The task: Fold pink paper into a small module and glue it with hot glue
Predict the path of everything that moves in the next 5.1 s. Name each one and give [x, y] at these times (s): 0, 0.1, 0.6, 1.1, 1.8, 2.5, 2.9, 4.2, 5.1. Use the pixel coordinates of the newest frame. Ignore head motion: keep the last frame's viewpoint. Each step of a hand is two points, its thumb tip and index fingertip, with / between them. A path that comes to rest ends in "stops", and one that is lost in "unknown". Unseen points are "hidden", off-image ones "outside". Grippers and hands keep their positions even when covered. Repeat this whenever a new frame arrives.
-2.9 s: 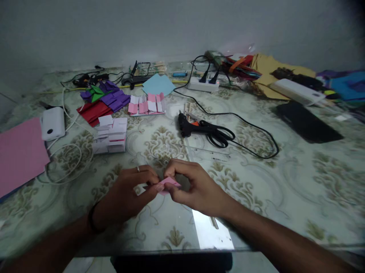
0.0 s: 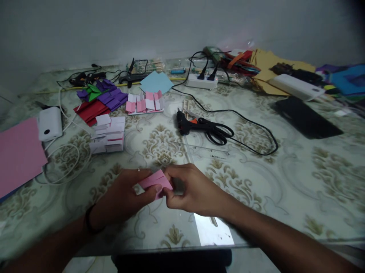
small folded pink paper: [155, 183] [156, 184] [156, 187] [160, 179] [163, 185] [155, 183] [158, 180] [157, 177] [165, 176]
left hand: [155, 184]/[153, 193] [156, 185]/[150, 195] [154, 186]/[145, 198] [157, 184]/[151, 194] [161, 188]/[164, 198] [153, 179]/[145, 197] [154, 174]/[151, 187] [149, 173]/[148, 170] [146, 179]/[155, 179]
right hand: [166, 193]/[169, 194] [167, 195]/[171, 196] [172, 190]/[175, 191] [163, 182]/[164, 184] [168, 189]/[167, 190] [173, 178]/[161, 174] [172, 184]/[155, 186] [165, 175]/[163, 175] [158, 173]/[160, 163]

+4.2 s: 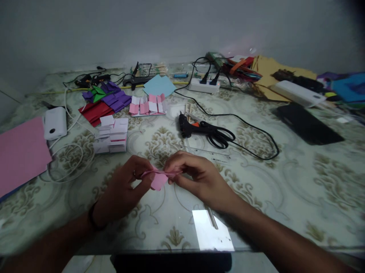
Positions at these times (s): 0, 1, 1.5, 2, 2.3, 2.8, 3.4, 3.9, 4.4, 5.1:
small folded pink paper: [159, 178] [167, 177] [167, 174] [163, 178] [162, 179] [164, 176] [164, 178] [168, 175] [166, 172] [168, 177]
left hand: [151, 173]/[151, 171] [148, 180]/[157, 180] [146, 172]/[150, 170] [145, 176]/[149, 169] [144, 175]/[151, 172] [148, 174]/[154, 172] [153, 180]/[161, 178] [156, 177]/[170, 169] [156, 177]/[166, 175] [159, 183]/[169, 174]
right hand: [168, 176]/[166, 176] [161, 174]/[162, 165] [163, 170]/[167, 165] [159, 178]/[161, 171] [158, 178]/[162, 172] [159, 175]/[165, 173] [159, 174]/[162, 173] [163, 173]/[168, 174] [165, 175]/[168, 170] [164, 180]/[167, 183]

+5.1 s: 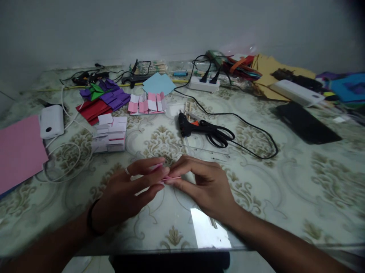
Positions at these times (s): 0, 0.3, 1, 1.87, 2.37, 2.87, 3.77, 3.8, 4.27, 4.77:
small folded pink paper: [168, 177] [173, 177] [167, 179] [162, 174] [159, 168] [157, 173] [156, 168] [156, 168] [157, 170] [156, 175]
left hand: [158, 182]/[168, 174] [162, 189]/[176, 176] [158, 183]/[171, 173] [150, 183]/[165, 154] [144, 167]/[153, 168] [155, 170]/[158, 165] [143, 164]/[151, 149] [144, 168]/[150, 150] [156, 178]/[153, 181] [155, 182]/[154, 183]
right hand: [163, 180]/[167, 183] [164, 179]/[165, 183] [165, 181]/[163, 181] [165, 169]/[171, 167] [155, 190]/[160, 159] [162, 173]/[162, 167] [169, 170]/[168, 175] [169, 169]/[169, 173] [163, 178]/[164, 182] [157, 184]/[160, 182]

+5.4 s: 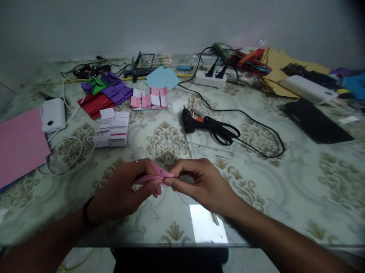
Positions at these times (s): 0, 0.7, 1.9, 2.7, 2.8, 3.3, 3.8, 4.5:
small folded pink paper: [157, 174] [160, 168] [162, 172] [169, 176] [170, 177] [169, 178] [166, 174] [166, 177]
left hand: [161, 181]/[158, 191] [159, 174]/[157, 180] [150, 160]/[155, 153] [154, 172]/[156, 171] [153, 174]/[157, 172] [149, 175]/[158, 183] [158, 177]/[160, 173] [158, 176]/[162, 179]
right hand: [158, 182]/[167, 186] [160, 177]/[167, 183] [172, 168]/[171, 170] [169, 174]/[163, 171] [171, 172]/[167, 176] [169, 172]/[173, 171] [166, 172]/[168, 168] [165, 178]/[165, 178]

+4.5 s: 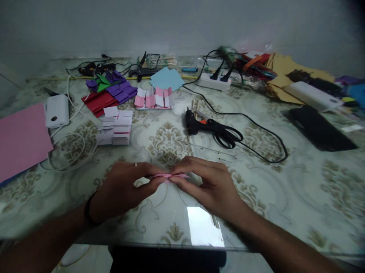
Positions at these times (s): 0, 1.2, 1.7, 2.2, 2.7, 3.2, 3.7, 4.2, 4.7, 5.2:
small folded pink paper: [169, 177] [169, 182] [166, 186] [167, 183] [165, 191] [164, 182] [170, 173] [170, 175] [170, 175] [174, 180]
left hand: [161, 176]/[164, 179] [157, 177]/[165, 182] [158, 180]/[162, 184] [157, 176]/[158, 186] [157, 184]/[162, 194] [152, 173]/[156, 181] [155, 170]/[166, 171] [152, 169]/[157, 171] [157, 171]/[162, 176] [159, 174]/[165, 181]
right hand: [168, 178]/[168, 178] [171, 186]/[166, 186] [169, 185]/[170, 189] [169, 178]/[173, 183] [173, 191]/[176, 196] [182, 180]/[186, 184] [178, 174]/[182, 178] [180, 173]/[180, 182] [177, 178]/[177, 179] [169, 178]/[171, 184]

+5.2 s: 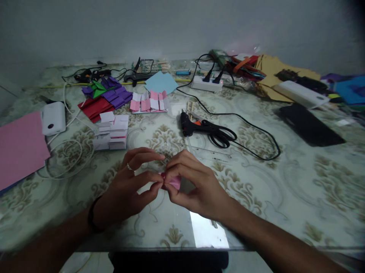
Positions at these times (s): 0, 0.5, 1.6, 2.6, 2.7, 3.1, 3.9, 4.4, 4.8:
small folded pink paper: [170, 182] [162, 192] [162, 187] [170, 177] [170, 179] [166, 188] [152, 180] [159, 182] [163, 183]
left hand: [155, 176]/[161, 184] [152, 187]/[156, 198] [152, 184]/[157, 190] [141, 168]/[145, 170] [148, 171]/[152, 164] [161, 185]/[165, 190] [149, 174]/[147, 184] [154, 173]/[155, 187] [160, 182]/[161, 189]
right hand: [165, 180]/[167, 186] [167, 189]/[167, 195] [163, 184]/[165, 191] [177, 177]/[178, 182] [176, 178]/[176, 184] [170, 184]/[171, 190] [181, 179]/[183, 182] [164, 179]/[165, 182] [166, 181]/[168, 187]

